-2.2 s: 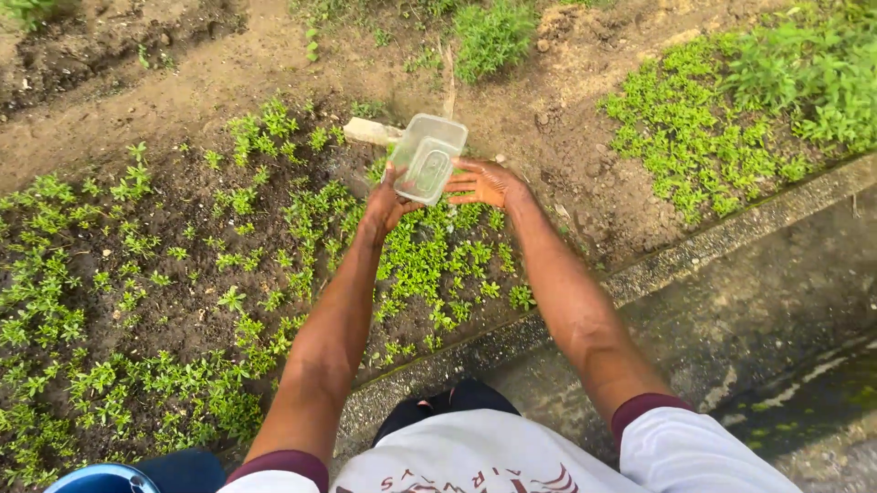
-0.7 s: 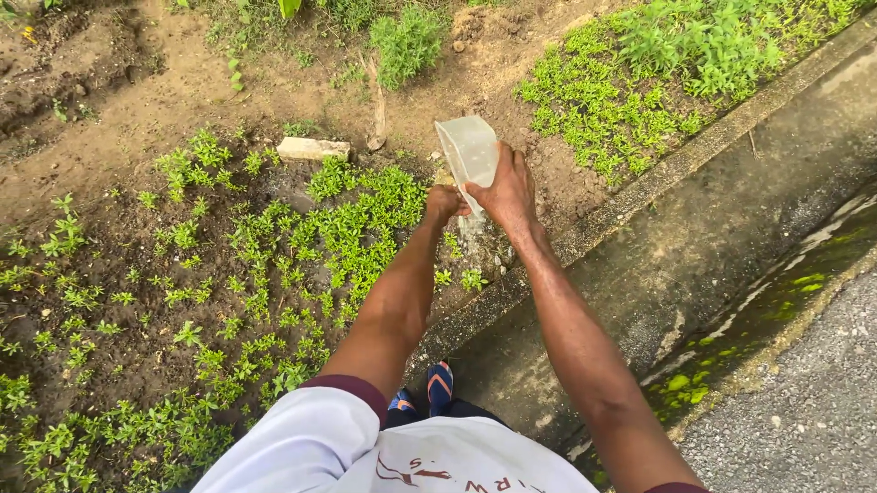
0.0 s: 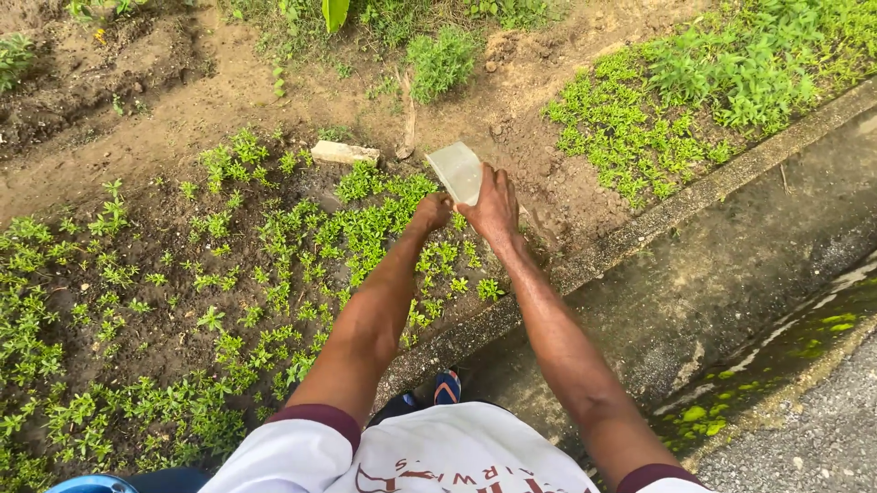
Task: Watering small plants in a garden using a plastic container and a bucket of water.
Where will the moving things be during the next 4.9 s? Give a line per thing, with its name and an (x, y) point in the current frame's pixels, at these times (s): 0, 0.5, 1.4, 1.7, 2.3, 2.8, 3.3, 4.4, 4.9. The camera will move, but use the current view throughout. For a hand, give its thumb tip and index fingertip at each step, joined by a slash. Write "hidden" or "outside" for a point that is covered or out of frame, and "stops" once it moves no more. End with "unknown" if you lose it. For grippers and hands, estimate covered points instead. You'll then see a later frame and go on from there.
clear plastic container: (456, 173) (439, 197) (193, 317) (81, 366) outside (23, 443) (79, 455) (117, 460) (112, 476)
left hand: (451, 201)/(453, 200) (400, 219)/(403, 215) (127, 402)/(126, 399) (4, 477)/(3, 474) outside outside outside outside outside
right hand: (458, 209)/(490, 162) (448, 197)/(464, 182) (206, 300)/(211, 305) (88, 344)/(103, 345) outside outside/(38, 394) (50, 466)/(85, 411) (110, 475)/(104, 437) (113, 454)/(109, 458)

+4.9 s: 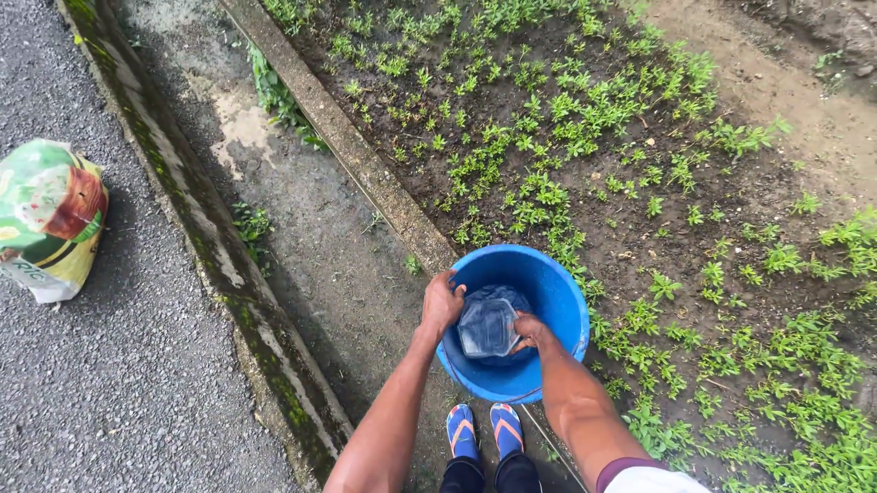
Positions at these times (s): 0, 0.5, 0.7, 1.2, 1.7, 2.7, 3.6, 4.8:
clear plastic container: (488, 327) (491, 325) (492, 324) (501, 321) (533, 324) outside outside outside
left hand: (463, 286)/(453, 268) (467, 298)/(452, 285) (476, 301)/(453, 293) (478, 290)/(488, 302) (518, 297)/(536, 312) outside/(875, 314) outside outside
right hand: (508, 325)/(499, 315) (510, 333)/(496, 316) (516, 337)/(504, 314) (527, 341)/(512, 316) (557, 336)/(550, 322) outside/(856, 357) outside outside

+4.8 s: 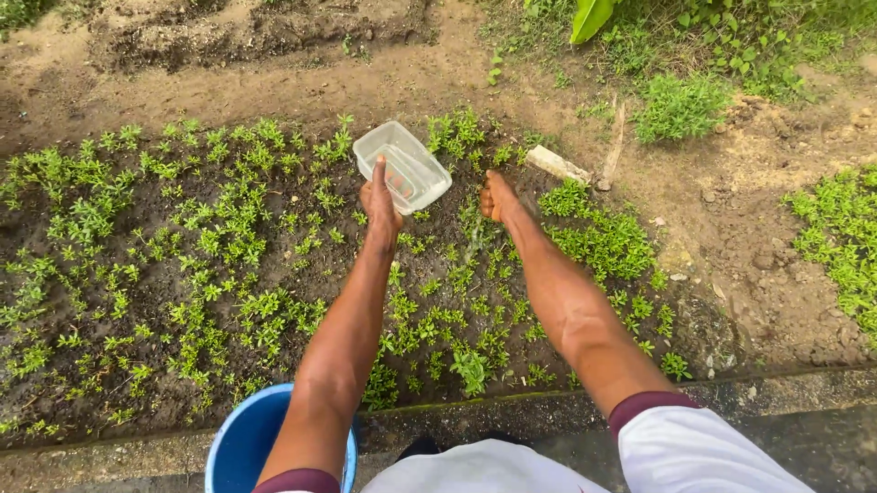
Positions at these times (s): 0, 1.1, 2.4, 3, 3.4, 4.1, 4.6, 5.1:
clear plastic container: (401, 167) (450, 156) (478, 112) (474, 100) (484, 121) (457, 56) (484, 140) (459, 214)
left hand: (383, 160)/(391, 168) (412, 141)/(439, 154) (417, 142)/(421, 144) (402, 111)/(411, 110) (385, 148)/(391, 150) (409, 98)/(402, 87) (384, 160)/(384, 159) (391, 218)/(392, 216)
right hand: (489, 171)/(494, 185) (474, 153)/(465, 159) (474, 112)/(483, 117) (477, 96)/(488, 104) (480, 119)/(490, 126) (451, 92)/(484, 47) (475, 156)/(510, 138) (476, 211)/(479, 214)

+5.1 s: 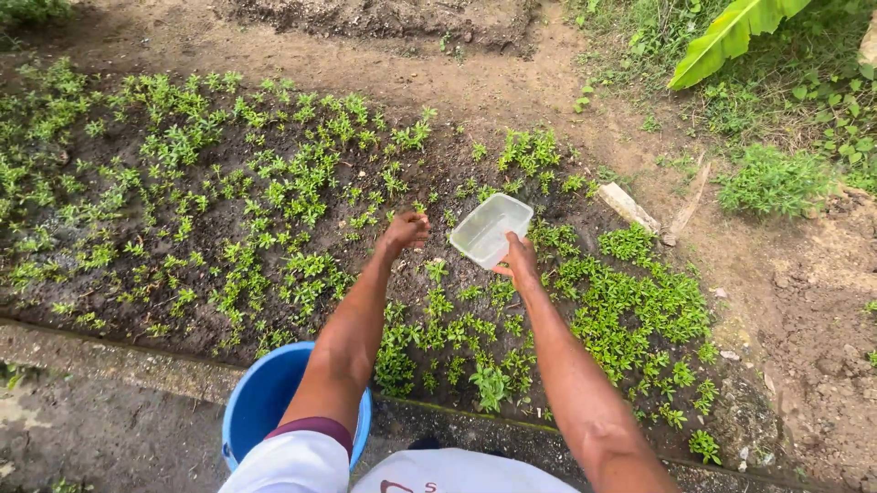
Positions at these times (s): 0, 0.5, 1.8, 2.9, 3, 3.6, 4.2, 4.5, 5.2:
clear plastic container: (491, 230) (414, 256) (177, 410) (242, 400) (247, 398) (269, 407) (257, 431) (257, 442) (239, 452)
left hand: (426, 217)/(428, 215) (377, 234)/(397, 240) (185, 410)/(190, 406) (200, 399)/(177, 398) (198, 401)/(175, 402) (200, 415)/(184, 417) (223, 430)/(204, 432) (216, 429)/(236, 437) (198, 438)/(234, 424)
right hand: (507, 231)/(511, 235) (436, 252)/(429, 252) (156, 408)/(207, 370) (237, 407)/(262, 377) (241, 409)/(266, 380) (248, 424)/(274, 404) (287, 422)/(271, 415) (293, 430)/(281, 421) (268, 435)/(269, 425)

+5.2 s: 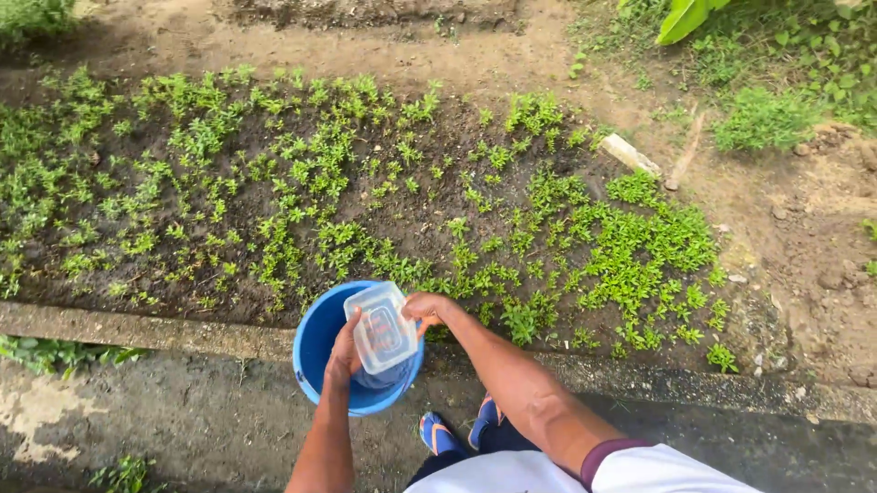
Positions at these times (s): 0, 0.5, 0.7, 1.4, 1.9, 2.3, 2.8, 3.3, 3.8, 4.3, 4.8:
clear plastic container: (381, 327) (436, 253) (452, 227) (451, 118) (467, 60) (481, 16) (460, 21) (457, 29) (446, 33) (477, 32) (512, 25)
left hand: (355, 306)/(375, 303) (416, 238)/(428, 242) (435, 215)/(439, 217) (438, 120)/(437, 123) (459, 54)/(445, 66) (471, 7)/(463, 19) (450, 11)/(445, 22) (452, 18)/(433, 36) (437, 18)/(433, 28) (471, 17)/(464, 26) (503, 8)/(495, 24)
right hand: (401, 315)/(397, 312) (455, 243)/(451, 242) (485, 215)/(479, 218) (513, 139)/(508, 148) (506, 86)/(504, 92) (506, 16)/(502, 16) (506, 21)/(510, 22) (487, 48)/(482, 56) (490, 33)/(491, 36) (520, 53)/(518, 58) (547, 33)/(555, 33)

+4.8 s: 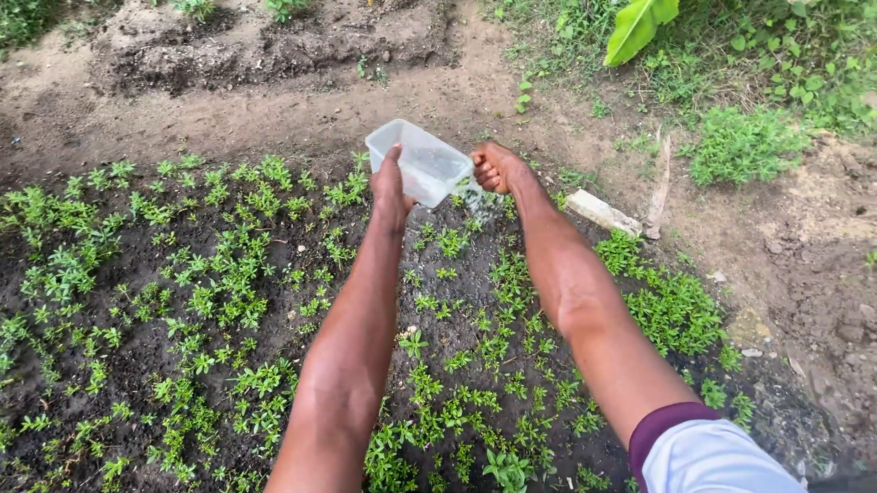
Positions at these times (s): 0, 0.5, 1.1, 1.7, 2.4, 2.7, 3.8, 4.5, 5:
clear plastic container: (418, 162) (425, 198) (462, 184) (468, 246) (421, 203) (438, 202) (484, 225) (494, 263) (466, 304)
left hand: (399, 147)/(395, 158) (408, 182)/(406, 187) (445, 167)/(441, 172) (447, 221)/(460, 228) (397, 219)/(398, 220) (376, 225)/(386, 237) (388, 277)/(391, 281) (389, 302)/(378, 303) (436, 320)/(437, 313)
right hand: (473, 156)/(484, 160) (510, 183)/(514, 198) (524, 165)/(525, 187) (495, 243)/(481, 243) (424, 214)/(434, 205) (448, 207)/(454, 208) (487, 232)/(498, 226) (499, 275)/(510, 249) (481, 336)/(495, 278)

